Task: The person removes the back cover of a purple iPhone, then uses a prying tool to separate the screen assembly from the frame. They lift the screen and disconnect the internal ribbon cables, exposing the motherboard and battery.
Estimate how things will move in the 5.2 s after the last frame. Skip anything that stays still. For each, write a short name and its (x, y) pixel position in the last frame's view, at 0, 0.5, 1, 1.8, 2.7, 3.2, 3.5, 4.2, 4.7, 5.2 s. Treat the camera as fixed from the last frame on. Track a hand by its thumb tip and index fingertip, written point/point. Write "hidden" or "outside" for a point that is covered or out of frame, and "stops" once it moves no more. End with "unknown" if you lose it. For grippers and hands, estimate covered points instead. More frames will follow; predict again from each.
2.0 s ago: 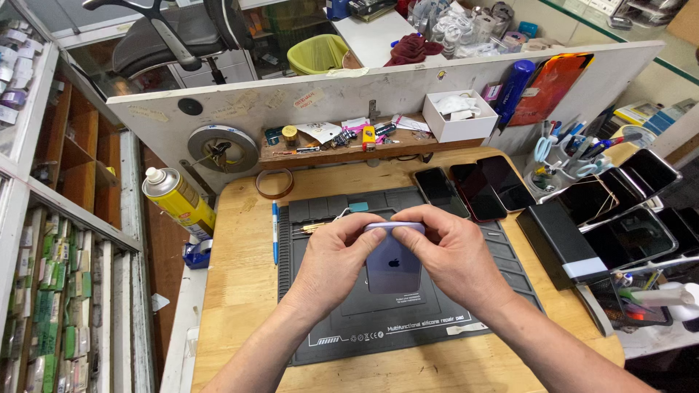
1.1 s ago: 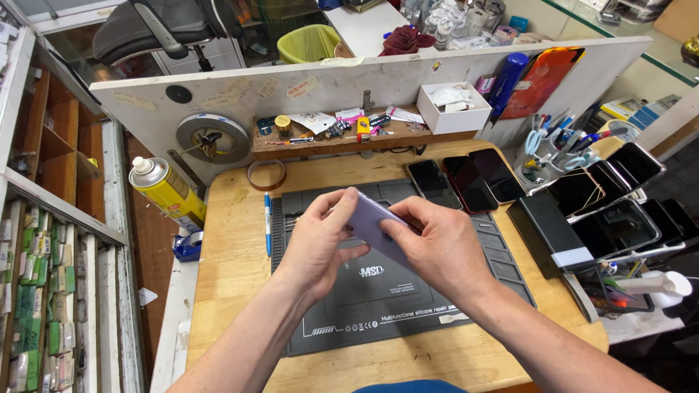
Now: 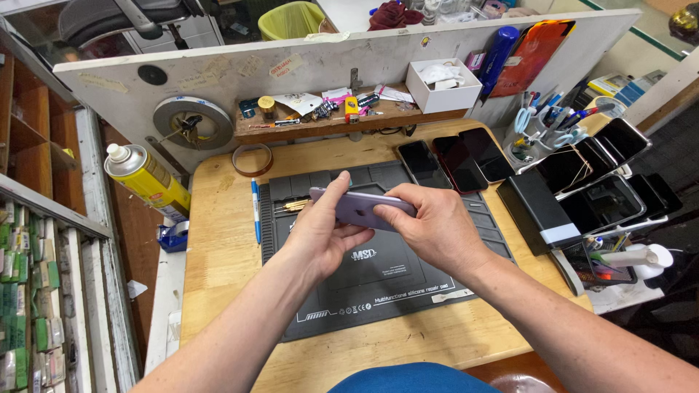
purple iPhone: (363, 210) (357, 212) (369, 205) (380, 221) (377, 208) (360, 218) (340, 221) (343, 220) (356, 222) (347, 231)
left hand: (341, 178)/(342, 193) (329, 178)/(340, 201) (334, 188)/(315, 187) (376, 204)/(375, 199) (360, 194)/(361, 193) (347, 207)/(349, 202) (324, 209)/(328, 208) (324, 210)/(326, 205) (341, 214)/(342, 213) (332, 226)/(330, 219)
right hand: (380, 210)/(384, 208) (384, 211)/(383, 213) (389, 203)/(388, 199) (390, 199)/(386, 192) (390, 210)/(387, 201) (370, 219)/(364, 209) (350, 221)/(346, 214) (362, 213)/(355, 207) (371, 215)/(365, 210) (361, 220)/(352, 214)

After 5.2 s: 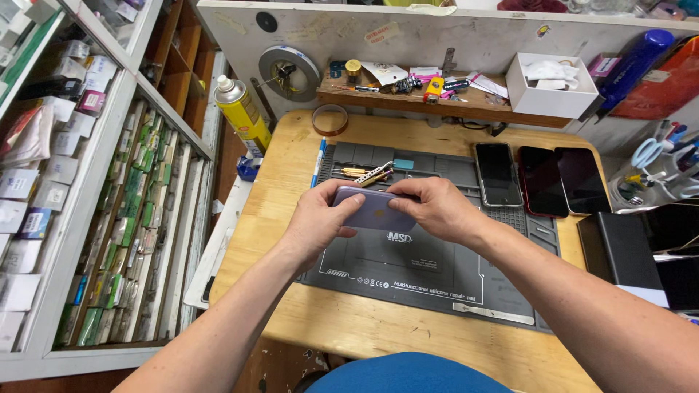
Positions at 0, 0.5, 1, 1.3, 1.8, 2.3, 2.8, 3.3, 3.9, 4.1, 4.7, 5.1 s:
purple iPhone: (375, 210) (378, 205) (400, 202) (398, 199) (401, 186) (401, 203) (401, 214) (403, 213) (397, 228) (395, 231) (389, 228) (391, 220)
left hand: (359, 199)/(361, 193) (367, 193)/(370, 189) (390, 192)/(395, 185) (388, 189)/(391, 187) (378, 170)/(381, 173) (397, 202)/(397, 173) (393, 193)/(396, 186) (384, 186)/(389, 186) (382, 231)/(382, 234) (380, 233)/(381, 236) (383, 220)/(393, 221) (386, 210)/(398, 208)
right hand: (391, 204)/(386, 196) (394, 200)/(391, 190) (415, 199)/(414, 192) (412, 195)/(414, 179) (423, 188)/(429, 173) (413, 199)/(412, 202) (412, 192)/(407, 183) (406, 205)/(401, 204) (402, 218)/(404, 206) (407, 225)/(408, 214) (397, 221)/(400, 213) (449, 230)/(428, 229)

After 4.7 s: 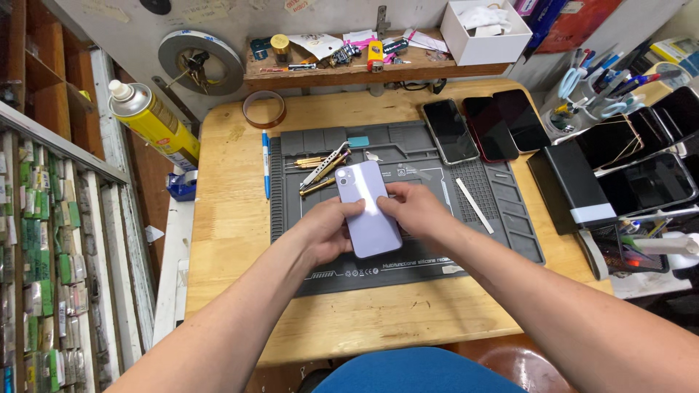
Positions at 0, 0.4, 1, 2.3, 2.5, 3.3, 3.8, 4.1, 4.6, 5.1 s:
purple iPhone: (368, 209) (368, 200) (371, 195) (378, 192) (371, 193) (382, 196) (380, 202) (385, 198) (388, 199) (366, 206)
left hand: (361, 202)/(370, 200) (362, 191)/(371, 186) (365, 186)/(374, 183) (366, 178)/(365, 180) (351, 170)/(347, 161) (364, 203)/(355, 183) (366, 209)/(365, 204) (368, 211)/(366, 204) (362, 192)/(362, 201) (345, 197)/(349, 197)
right hand: (376, 199)/(374, 190) (445, 196)/(419, 200) (615, 106)/(585, 106) (378, 180)/(369, 179) (374, 181)/(365, 185) (399, 173)/(395, 172) (424, 153)/(401, 174) (412, 156)/(399, 172) (409, 173)/(401, 163) (393, 189)/(386, 176)

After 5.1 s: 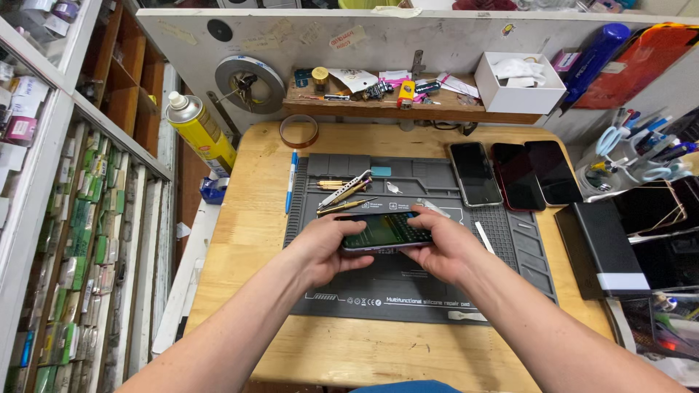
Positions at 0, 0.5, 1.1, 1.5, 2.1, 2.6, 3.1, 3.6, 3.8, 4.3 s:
purple iPhone: (383, 233) (381, 216) (412, 234) (372, 239) (321, 237) (326, 234) (320, 216) (325, 193) stops
bunch of small copper screwdrivers: (331, 183) (331, 183) (331, 183) (331, 183) (331, 183) (331, 183) (324, 172) (408, 162) (407, 163) (391, 183)
perforated silver tweezers: (345, 188) (345, 188) (345, 188) (345, 188) (341, 183) (332, 193) (337, 194) stops
left hand: (363, 220)/(368, 221) (355, 188)/(365, 192) (409, 245)/(413, 234) (378, 233)/(382, 225) (324, 232)/(328, 225) (327, 232)/(331, 224) (323, 207)/(323, 201) (328, 188)/(326, 185) stops
right hand: (414, 219)/(409, 206) (428, 195)/(398, 217) (424, 218)/(419, 231) (430, 197)/(405, 209) (368, 194)/(369, 183) (337, 180)/(339, 175) (330, 181)/(330, 167) (423, 159)/(412, 161) (423, 160)/(412, 162) (415, 177)/(409, 182)

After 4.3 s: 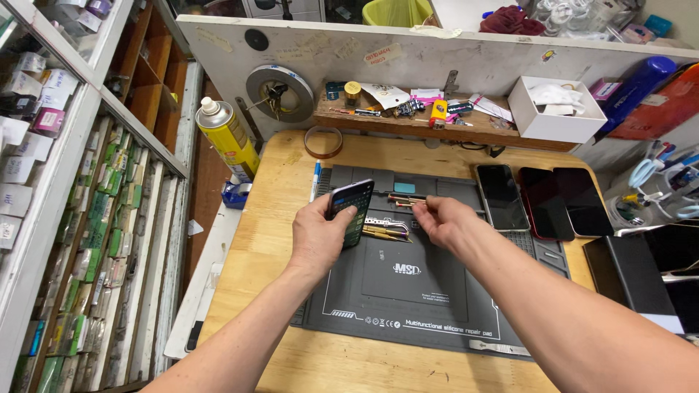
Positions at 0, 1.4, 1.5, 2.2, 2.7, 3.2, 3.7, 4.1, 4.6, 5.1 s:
purple iPhone: (349, 213) (345, 248) (356, 245) (441, 241) (443, 241) (440, 240) (439, 241) (387, 275) (412, 282) (419, 276)
bunch of small copper screwdrivers: (406, 200) (425, 206) stops
red-capped copper screwdriver: hidden (382, 202) (390, 198) (538, 185) (526, 174) (510, 182) (504, 181) (508, 233) (497, 248) (500, 250)
left hand: (353, 208)/(351, 203) (342, 241)/(343, 243) (353, 240)/(352, 239) (448, 231)/(451, 221) (455, 226)/(455, 216) (452, 225)/(453, 218) (454, 227)/(456, 219) (430, 250)/(412, 224) (455, 287)/(446, 262) (433, 307)/(426, 268)
right hand: (431, 195)/(425, 200) (374, 218)/(387, 201) (386, 203)/(389, 184) (515, 179)/(494, 176) (491, 182)/(538, 133) (482, 185)/(521, 137) (474, 190)/(511, 134) (486, 243)/(513, 208) (484, 262)/(493, 255) (487, 260)/(496, 256)

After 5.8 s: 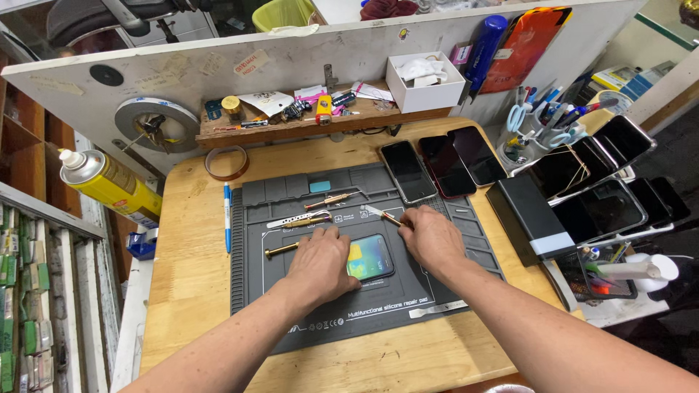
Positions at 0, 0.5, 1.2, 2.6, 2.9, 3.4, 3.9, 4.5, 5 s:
purple iPhone: (352, 261) (353, 259) (346, 253) (343, 257) (340, 250) (342, 242) stops
small teal prying card: (320, 186) (320, 186) (320, 186) (364, 213) (370, 211) (371, 225) (364, 223) (361, 224) (358, 224)
left hand: (356, 288)/(343, 252) (357, 284)/(346, 253) (341, 284)/(327, 244) (354, 217)/(351, 214) (342, 272)/(325, 237) (335, 249)/(331, 232) (333, 251)/(332, 229) stops
right hand: (401, 229)/(404, 223) (371, 285)/(369, 227) (373, 274)/(374, 220) (358, 219)/(350, 201) (373, 216)/(371, 205) (378, 230)/(372, 217) (369, 229)/(362, 216) (367, 230)/(358, 219) (372, 229)/(356, 222)

